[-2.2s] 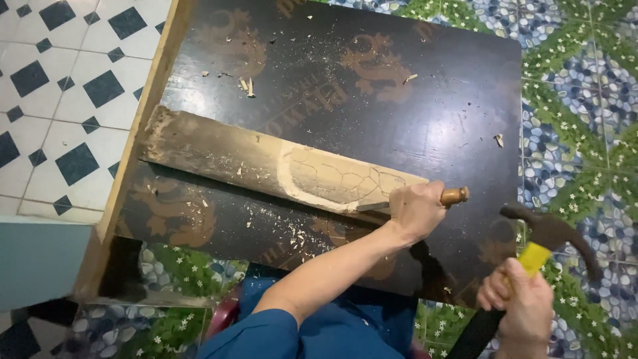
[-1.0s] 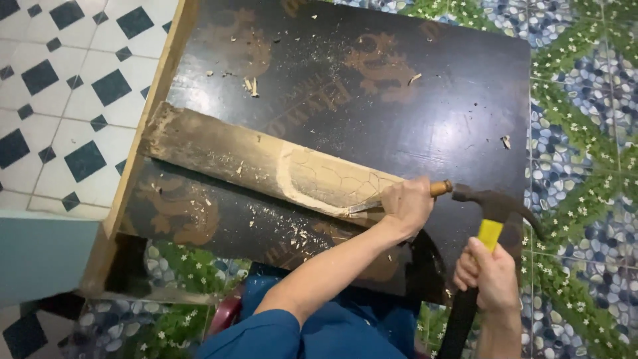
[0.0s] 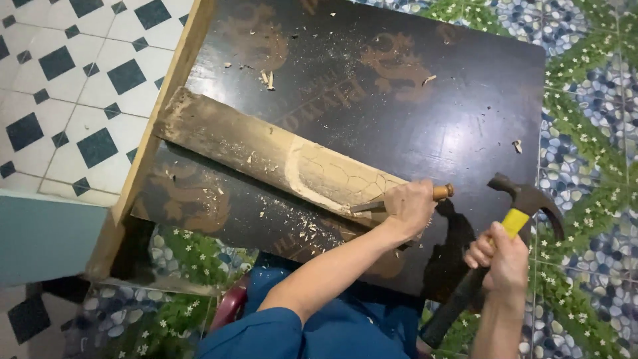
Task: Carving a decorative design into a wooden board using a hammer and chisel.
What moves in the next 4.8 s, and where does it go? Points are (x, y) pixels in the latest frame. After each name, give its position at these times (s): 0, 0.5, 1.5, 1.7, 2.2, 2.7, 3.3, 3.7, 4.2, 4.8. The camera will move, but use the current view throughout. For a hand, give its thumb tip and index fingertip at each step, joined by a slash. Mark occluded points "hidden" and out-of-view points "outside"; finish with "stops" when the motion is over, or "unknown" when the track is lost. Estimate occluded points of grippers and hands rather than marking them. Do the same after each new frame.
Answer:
claw hammer with yellow and black handle: (511, 226) (509, 255) (552, 300) (519, 287) (475, 253) (468, 262) (437, 257) (437, 251) (442, 248) (489, 283)
wooden-handled chisel: (404, 199) (412, 222) (416, 220) (414, 216) (368, 191) (374, 201) (408, 217) (420, 223) (420, 225) (413, 235)
left hand: (430, 184)/(425, 194) (440, 219)/(434, 224) (454, 218)/(440, 230) (453, 225)/(443, 222) (315, 156)/(373, 151) (312, 161)/(373, 153) (354, 185)/(409, 184) (374, 192)/(425, 195) (397, 202)/(433, 211) (449, 255)/(451, 246)
right hand: (484, 227)/(491, 240) (490, 252)/(497, 273) (516, 290)/(519, 311) (496, 283)/(496, 300) (459, 255)/(461, 263) (452, 262)/(453, 268) (401, 255)/(418, 257) (407, 246)/(418, 248) (418, 245)/(426, 238) (469, 274)/(466, 286)

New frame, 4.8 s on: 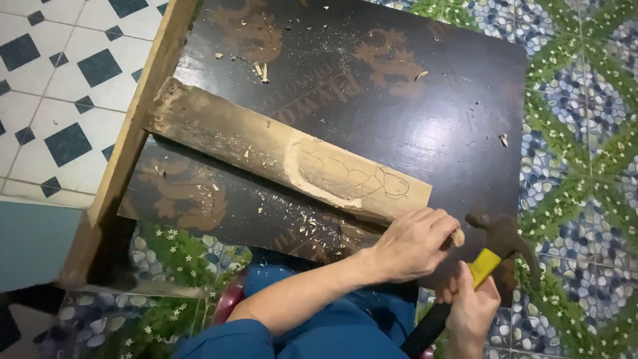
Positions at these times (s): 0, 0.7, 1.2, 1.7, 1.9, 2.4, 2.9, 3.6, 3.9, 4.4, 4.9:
claw hammer with yellow and black handle: (481, 269) (475, 268) (508, 272) (549, 279) (485, 266) (514, 280) (514, 278) (505, 260) (551, 268) (516, 272) (508, 273)
wooden-handled chisel: (414, 226) (409, 217) (412, 214) (408, 209) (390, 210) (413, 217) (410, 213) (408, 205) (404, 206) (405, 218) (407, 210)
left hand: (449, 244)/(451, 235) (473, 224)/(442, 226) (451, 214)/(439, 223) (454, 201)/(438, 217) (439, 199)/(429, 212) (469, 212)/(443, 224) (469, 206)/(440, 220) (455, 189)/(435, 206) (454, 191)/(435, 208) (457, 209)/(435, 226) (459, 202)/(437, 217)
right hand: (463, 262)/(460, 274) (456, 262)/(456, 277) (490, 268)/(484, 279) (520, 267)/(506, 285) (470, 263)/(467, 278) (494, 272)/(489, 290) (496, 271)/(489, 287) (504, 263)/(491, 284) (512, 257)/(500, 281) (491, 267)/(493, 291) (489, 267)/(484, 283)

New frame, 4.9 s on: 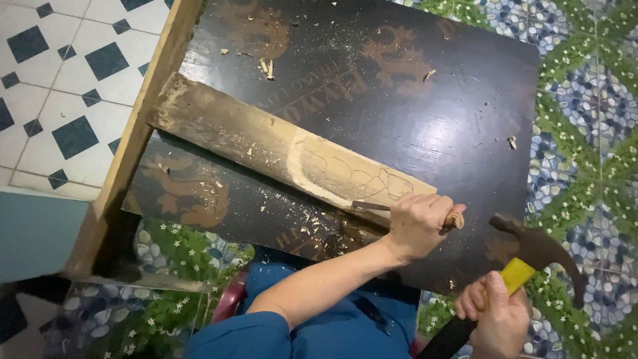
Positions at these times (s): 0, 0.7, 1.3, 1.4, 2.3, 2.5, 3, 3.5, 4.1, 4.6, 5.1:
claw hammer with yellow and black handle: (512, 278) (489, 268) (508, 282) (512, 282) (515, 284) (514, 284) (515, 282) (510, 280) (572, 292) (577, 268) (489, 249)
wooden-handled chisel: (410, 212) (394, 212) (415, 217) (416, 216) (414, 224) (413, 222) (411, 219) (411, 217) (416, 210) (413, 203) (401, 202)
left hand: (464, 205)/(441, 220) (449, 203)/(429, 220) (473, 217)/(445, 229) (474, 217)/(445, 230) (473, 225)/(443, 237) (471, 221)/(442, 234) (470, 216)/(439, 232) (469, 212)/(439, 228) (471, 203)/(447, 216) (464, 183)/(445, 204) (454, 187)/(438, 204)
right hand: (493, 272)/(486, 288) (470, 264)/(468, 289) (489, 277)/(484, 294) (491, 277)/(489, 294) (494, 277)/(487, 297) (492, 277)/(487, 296) (492, 278)/(487, 295) (488, 274)/(484, 291) (548, 281)/(528, 295) (536, 255)/(526, 281) (474, 251)/(478, 276)

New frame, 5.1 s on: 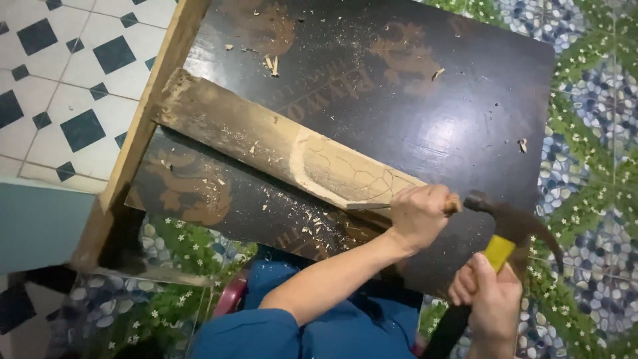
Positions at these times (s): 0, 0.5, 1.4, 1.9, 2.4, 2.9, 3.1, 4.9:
claw hammer with yellow and black handle: (495, 256) (513, 275) (595, 317) (513, 269) (499, 274) (521, 288) (529, 292) (482, 281)
wooden-handled chisel: (406, 204) (409, 218) (413, 211) (411, 209) (397, 216) (411, 221) (411, 220) (393, 218)
left hand: (461, 191)/(444, 208) (467, 215)/(441, 229) (470, 206)/(442, 221) (460, 199)/(438, 216) (449, 204)/(430, 219) (467, 217)/(439, 236) (467, 218)/(440, 235) (441, 203)/(426, 218)
right hand: (480, 257)/(482, 283) (491, 271)/(486, 288) (595, 314)/(546, 328) (481, 292)/(497, 294) (479, 267)/(476, 294) (497, 278)/(488, 298) (504, 284)/(488, 305) (473, 278)/(467, 297)

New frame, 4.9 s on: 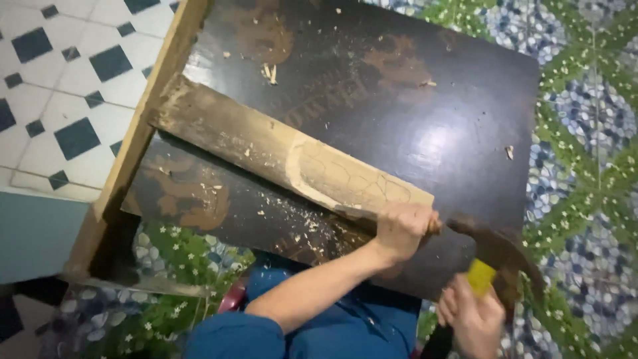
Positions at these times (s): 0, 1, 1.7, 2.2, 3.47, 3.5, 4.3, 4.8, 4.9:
claw hammer with yellow and black handle: (478, 279) (463, 284) (447, 279) (440, 278) (439, 280) (440, 279) (443, 189) (436, 222) (437, 216)
wooden-handled chisel: (391, 218) (307, 217) (314, 221) (343, 259) (346, 256) (346, 258) (270, 174) (284, 131) (291, 123)
wooden board with carved design: (289, 159) (289, 159) (289, 159) (289, 159) (289, 159) (289, 159) (292, 156) (321, 147) (329, 142)
left hand: (437, 203)/(423, 217) (322, 215)/(289, 177) (331, 216)/(314, 189) (366, 253)/(364, 227) (369, 253)/(370, 227) (368, 251)/(368, 229) (286, 172)/(239, 162) (300, 132)/(274, 126) (307, 126)/(291, 124)
right hand: (470, 276)/(464, 296) (445, 282)/(442, 294) (430, 278)/(432, 285) (424, 278)/(428, 290) (424, 281)/(425, 289) (424, 281)/(426, 290) (432, 195)/(434, 197) (421, 227)/(424, 227) (424, 222)/(424, 225)

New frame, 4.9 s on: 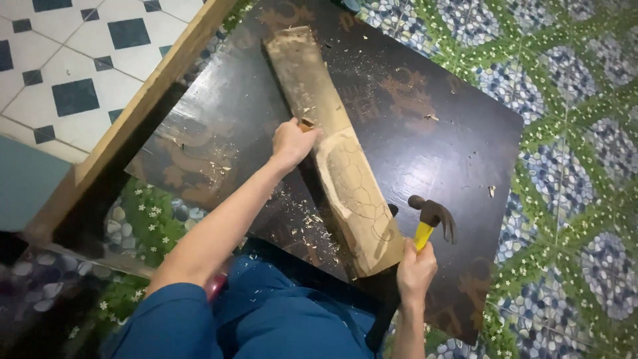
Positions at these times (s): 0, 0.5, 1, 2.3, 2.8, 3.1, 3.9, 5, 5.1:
claw hammer with yellow and black handle: (422, 237) (447, 273) (446, 308) (474, 309) (487, 311) (557, 358) (459, 297) (517, 306) (585, 337)
wooden-handled chisel: (304, 127) (345, 178) (407, 242) (410, 223) (408, 224) (408, 223) (388, 212) (405, 220) (404, 213)
wooden board with carved design: (334, 152) (340, 139) stops
left hand: (320, 132)/(303, 128) (362, 185)/(369, 185) (456, 266)/(428, 260) (461, 237)/(434, 237) (460, 238)/(436, 237) (460, 234)/(430, 237) (439, 217)/(414, 223) (450, 225)/(427, 228) (454, 221)/(426, 228)
right hand: (409, 240)/(408, 244) (436, 272)/(429, 276) (435, 304)/(429, 311) (464, 304)/(456, 312) (464, 306)/(462, 325) (484, 322)/(482, 324) (448, 291)/(442, 308) (501, 297)/(496, 315) (564, 340)/(533, 338)

